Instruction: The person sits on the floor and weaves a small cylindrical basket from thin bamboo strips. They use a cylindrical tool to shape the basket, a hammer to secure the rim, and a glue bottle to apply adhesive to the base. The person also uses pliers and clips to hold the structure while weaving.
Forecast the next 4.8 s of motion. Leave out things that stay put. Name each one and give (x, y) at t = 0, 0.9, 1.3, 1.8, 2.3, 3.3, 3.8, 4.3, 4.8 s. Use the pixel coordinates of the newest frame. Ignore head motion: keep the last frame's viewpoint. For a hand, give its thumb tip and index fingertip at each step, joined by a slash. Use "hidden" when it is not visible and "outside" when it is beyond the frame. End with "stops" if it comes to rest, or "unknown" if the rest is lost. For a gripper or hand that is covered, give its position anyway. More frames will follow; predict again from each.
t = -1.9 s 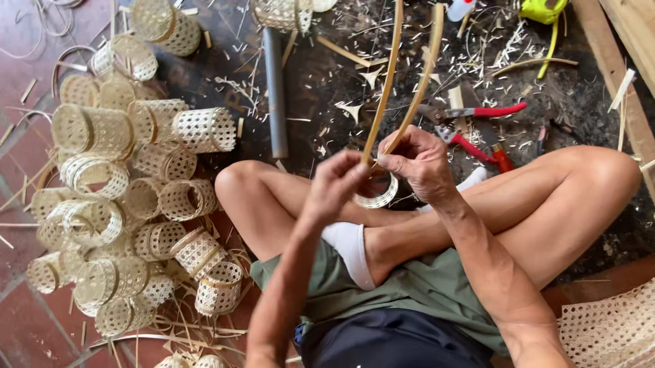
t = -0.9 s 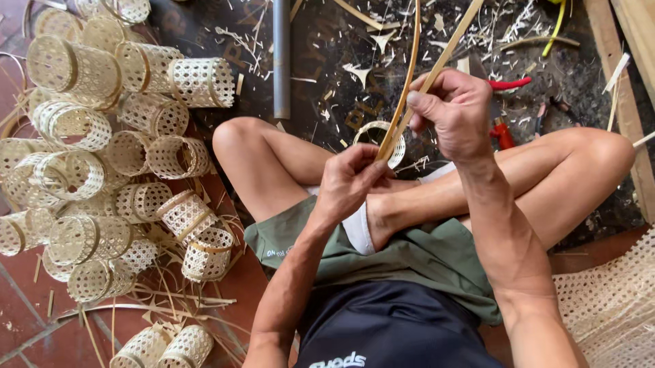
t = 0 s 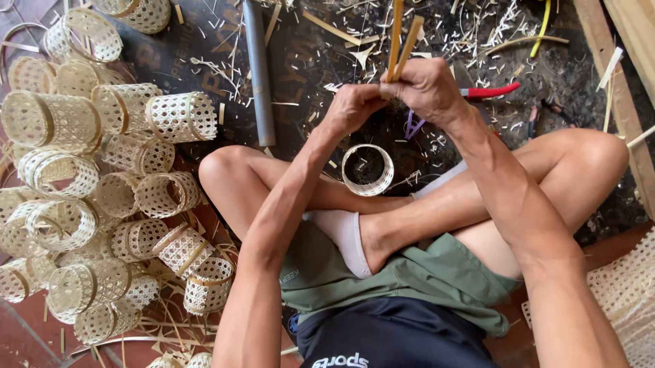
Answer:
long tan bamboo strip: (395, 39) (408, 49) (403, 74) (384, 84) (378, 93) (407, 128) (418, 134) (440, 145) (455, 152)
short bamboo strip: (405, 56) (414, 70) (406, 97) (392, 94) (385, 103) (400, 199) (404, 217) (413, 228) (421, 256)
left hand: (387, 102)/(389, 92) (374, 147)/(376, 152) (382, 159)/(387, 166) (384, 148)/(393, 151) (369, 143)/(375, 131) (399, 213)/(401, 212) (398, 235)/(394, 236) (391, 214)/(402, 199) (436, 202)/(443, 195)
right hand: (381, 89)/(381, 82) (387, 83)/(388, 94) (389, 96)/(389, 99) (381, 133)/(381, 135) (383, 158)/(385, 162) (414, 150)/(402, 144) (409, 177)/(403, 174) (418, 182)/(413, 182) (423, 207)/(420, 198)

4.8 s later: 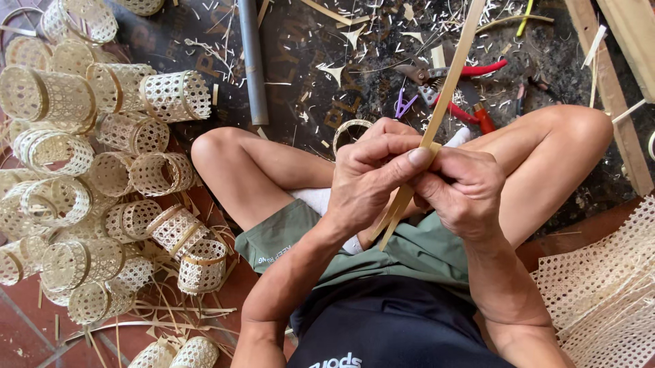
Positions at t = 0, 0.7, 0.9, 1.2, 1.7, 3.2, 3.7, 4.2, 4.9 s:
long tan bamboo strip: (440, 107) (455, 90) outside outside (372, 13) (319, 63) (301, 85) (308, 82) (316, 28)
short bamboo strip: (405, 199) (470, 128) (493, 102) (389, 31) (374, 16) stops
red-handled cutting pliers: (448, 84) (448, 84) (448, 84) (448, 84) (451, 82) (417, 108) stops
left hand: (422, 157)/(430, 151) (426, 145)/(429, 145) (348, 81)/(353, 79) (351, 45)/(349, 48) (345, 53)/(343, 58) (297, 15)/outside (276, 39)/(276, 24) (295, 49)/(299, 35) (314, 1)/outside
right hand: (411, 166)/(408, 158) (415, 166)/(409, 153) (435, 108)/(425, 120) (395, 27)/(391, 31) (446, 100)/(451, 73) (418, 75)/(427, 62) outside outside outside

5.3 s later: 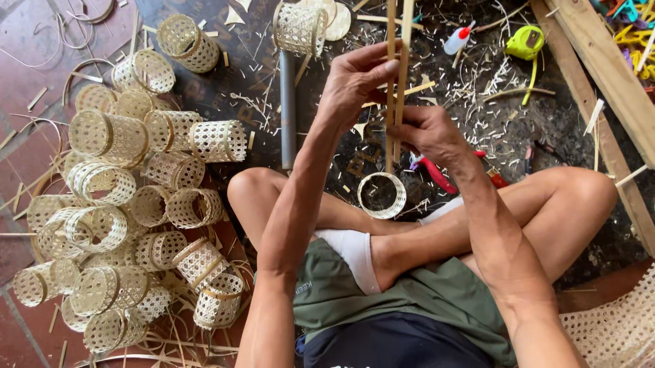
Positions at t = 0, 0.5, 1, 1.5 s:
long tan bamboo strip: (391, 82) (388, 103) (381, 96) (376, 97)
pale bamboo strip: (403, 70) (387, 91) (382, 92) (381, 79)
left hand: (394, 62)/(398, 40) (374, 67)/(378, 60) (386, 66)/(387, 62) (371, 60)/(364, 36)
right hand: (388, 129)/(383, 127) (390, 135)/(380, 136) (378, 131)/(375, 121) (378, 120)/(374, 112)

